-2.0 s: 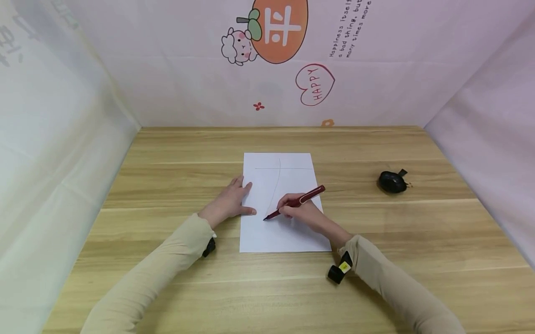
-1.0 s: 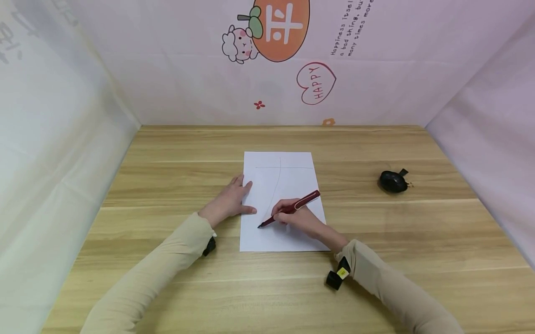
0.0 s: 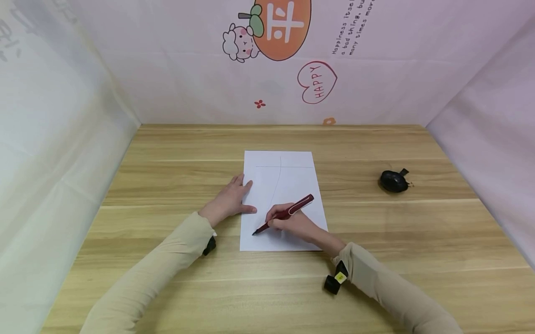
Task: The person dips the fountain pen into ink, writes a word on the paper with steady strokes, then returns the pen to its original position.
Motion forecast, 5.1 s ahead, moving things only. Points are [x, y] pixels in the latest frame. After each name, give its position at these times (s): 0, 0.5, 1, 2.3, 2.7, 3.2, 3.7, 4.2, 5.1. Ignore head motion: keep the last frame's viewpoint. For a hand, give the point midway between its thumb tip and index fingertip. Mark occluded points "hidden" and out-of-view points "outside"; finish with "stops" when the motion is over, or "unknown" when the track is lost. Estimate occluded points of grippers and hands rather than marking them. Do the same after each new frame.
dark red fountain pen: [284, 214] [293, 200] [311, 158] [309, 161] [310, 162] [311, 163] [314, 167] [317, 169] [321, 173]
right hand: [273, 223] [281, 206] [301, 161] [299, 163] [300, 164] [301, 165] [304, 168] [307, 172] [311, 177]

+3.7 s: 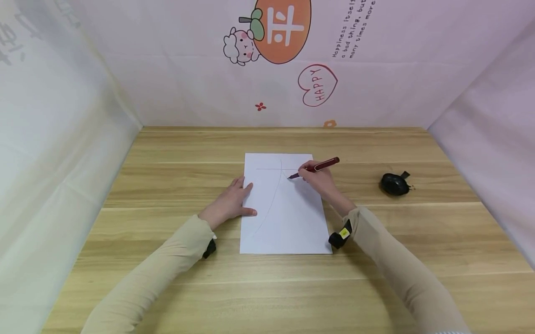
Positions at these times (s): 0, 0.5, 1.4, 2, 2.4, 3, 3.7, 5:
dark red fountain pen: [314, 169] [318, 172] [322, 175] [324, 180] [327, 182] [331, 187] [334, 189] [341, 196]
right hand: [304, 171] [307, 175] [311, 179] [314, 184] [316, 186] [320, 191] [323, 194] [330, 203]

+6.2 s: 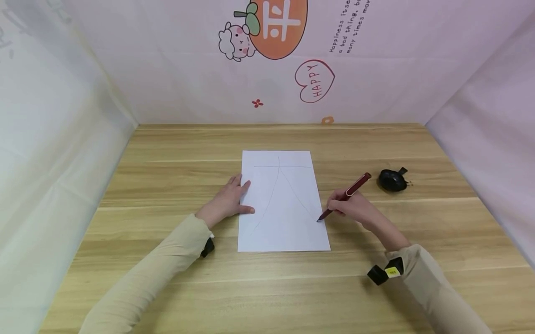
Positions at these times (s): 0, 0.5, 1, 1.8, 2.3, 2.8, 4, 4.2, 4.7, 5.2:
dark red fountain pen: [345, 197] [346, 198] [348, 199] [367, 187] [373, 185] [357, 195] [417, 191] [422, 191] [415, 187] [418, 192]
right hand: [334, 207] [337, 209] [338, 210] [346, 192] [353, 184] [352, 187] [415, 179] [421, 179] [418, 179] [427, 171]

